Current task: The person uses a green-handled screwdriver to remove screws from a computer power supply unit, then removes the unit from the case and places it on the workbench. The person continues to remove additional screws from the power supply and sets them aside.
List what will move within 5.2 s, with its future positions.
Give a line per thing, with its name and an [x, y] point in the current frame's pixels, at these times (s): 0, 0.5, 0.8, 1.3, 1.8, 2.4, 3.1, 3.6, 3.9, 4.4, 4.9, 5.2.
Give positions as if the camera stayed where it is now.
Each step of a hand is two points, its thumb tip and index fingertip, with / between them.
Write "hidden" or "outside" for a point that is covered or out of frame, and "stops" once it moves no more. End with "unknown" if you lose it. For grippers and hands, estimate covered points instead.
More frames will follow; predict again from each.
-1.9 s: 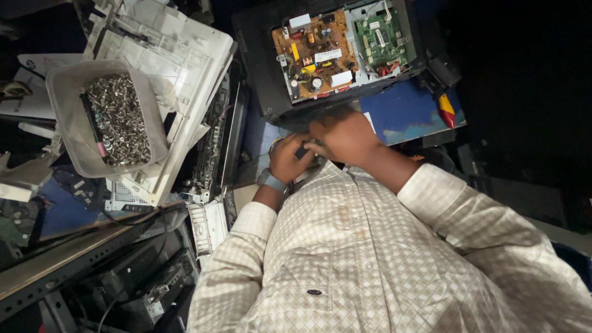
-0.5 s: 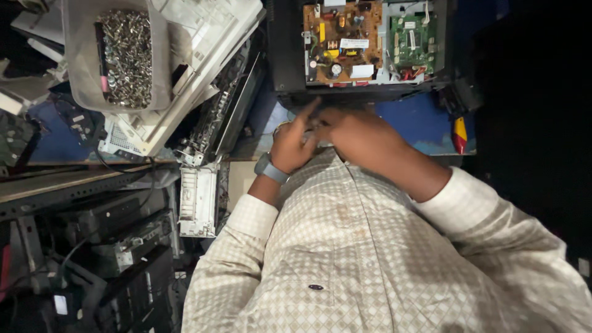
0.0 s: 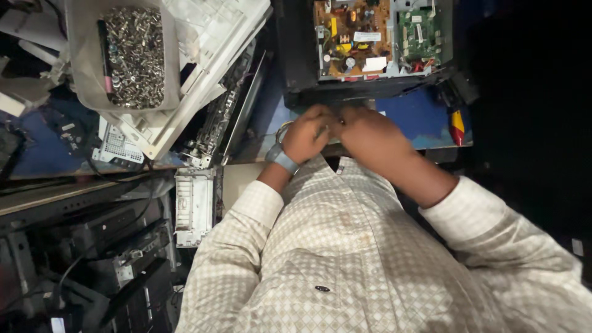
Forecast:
green-handled screwdriver: [341, 121] [331, 129] [326, 133] [333, 132] [331, 133] [329, 131] [395, 157] [407, 158] [391, 150] [399, 143] [410, 148] [407, 150]
grey metal power supply unit with fan: [347, 134] [342, 129] [344, 129] [348, 128] [349, 129] [347, 127] [353, 128] [349, 135] [350, 139] [353, 140] [360, 131] [355, 130]
left hand: [329, 133]/[334, 125] [327, 149]/[325, 116] [327, 149]/[325, 117] [329, 150]/[326, 118] [328, 151]/[325, 121] [327, 148]/[323, 120] [329, 150]/[320, 112] [329, 148]/[326, 124] [327, 149]/[331, 133] [336, 158]/[329, 139] [346, 153]/[335, 118] [403, 142]/[409, 144]
right hand: [346, 138]/[337, 126] [338, 135]/[341, 130] [346, 138]/[350, 137] [349, 141]/[354, 141] [347, 144]/[349, 144] [339, 143]/[344, 139] [395, 162]/[391, 160] [395, 159]/[396, 161] [390, 134]/[384, 147] [382, 149]/[380, 148] [401, 159]/[398, 151] [408, 167]/[403, 148]

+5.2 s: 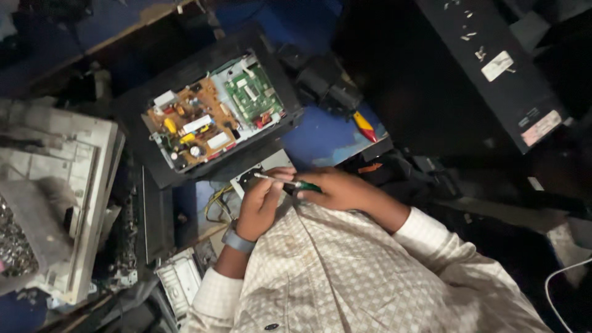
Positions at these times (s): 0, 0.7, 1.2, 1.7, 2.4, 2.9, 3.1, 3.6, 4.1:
green-handled screwdriver: [291, 184] [236, 184] [233, 191] [271, 205] [261, 202] [276, 207] [299, 198] [304, 194] [308, 193]
small silver screw: hidden hidden hidden [294, 194] hidden hidden hidden [245, 198] [247, 194]
left hand: [280, 183]/[290, 179] [246, 182]/[248, 180] [248, 183]/[249, 180] [293, 201]/[287, 191] [270, 199]/[269, 198] [202, 210]/[200, 208] [209, 201]/[207, 199] [236, 201]/[237, 197] [242, 195]/[243, 191]
right hand: [301, 197]/[291, 182] [490, 9]/outside [498, 7]/[493, 5] [300, 193]/[298, 197] [282, 193]/[279, 195] [289, 217]/[274, 205] [302, 212]/[294, 197] [306, 205]/[299, 189] [312, 203]/[305, 191]

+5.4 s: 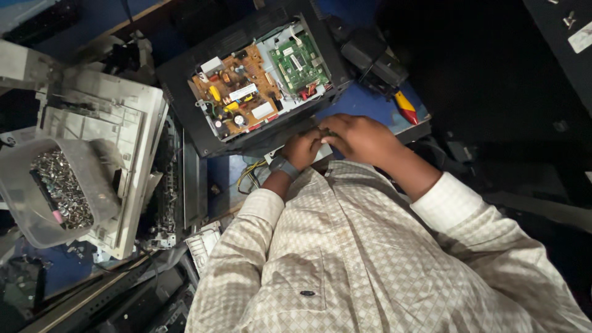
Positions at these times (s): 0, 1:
right hand: [324, 141]/[323, 126] [316, 130]/[342, 129]

